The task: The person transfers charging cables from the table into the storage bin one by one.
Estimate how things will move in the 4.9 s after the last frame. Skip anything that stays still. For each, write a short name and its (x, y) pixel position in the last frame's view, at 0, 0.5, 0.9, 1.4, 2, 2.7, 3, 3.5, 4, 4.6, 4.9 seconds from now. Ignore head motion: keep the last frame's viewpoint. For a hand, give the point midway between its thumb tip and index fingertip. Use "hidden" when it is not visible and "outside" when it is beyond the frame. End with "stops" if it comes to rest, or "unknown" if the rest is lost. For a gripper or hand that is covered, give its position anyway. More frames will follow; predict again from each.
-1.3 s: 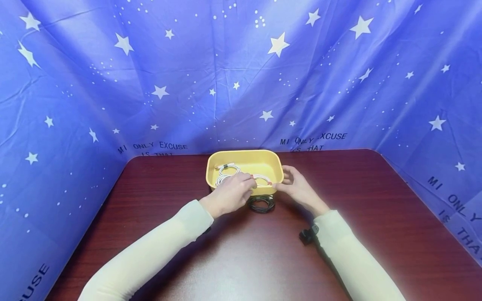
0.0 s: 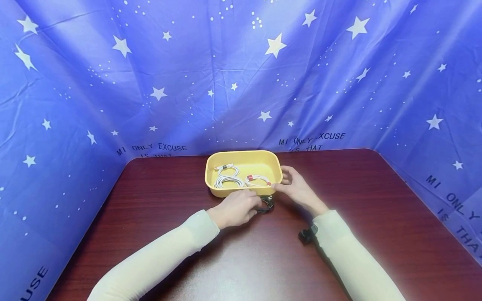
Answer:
coiled black charging cable: (262, 204) (262, 204) (262, 206) (262, 210) (262, 211) (262, 212) stops

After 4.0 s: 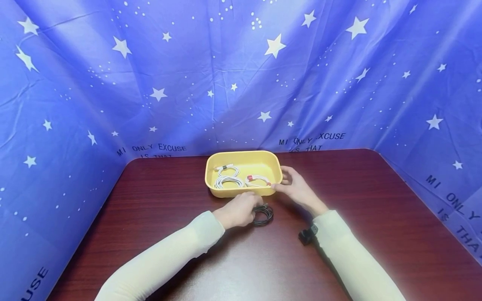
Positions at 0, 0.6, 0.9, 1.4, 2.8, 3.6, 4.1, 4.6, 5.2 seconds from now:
coiled black charging cable: (261, 215) (261, 215) (261, 215) (261, 215) (257, 210) (253, 197) (251, 187) (253, 178) (254, 170)
left hand: (263, 211) (263, 211) (264, 211) (262, 211) (259, 205) (256, 193) (255, 181) (258, 174) (259, 165)

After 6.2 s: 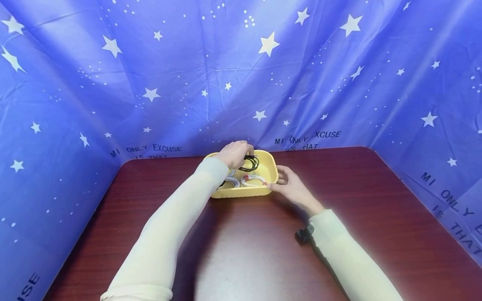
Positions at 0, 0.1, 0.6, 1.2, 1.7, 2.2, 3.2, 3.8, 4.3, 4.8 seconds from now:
left hand: (253, 158) (254, 157) (254, 160) (257, 164) (256, 163) (259, 165) (257, 164) (254, 164) (249, 174) (247, 175)

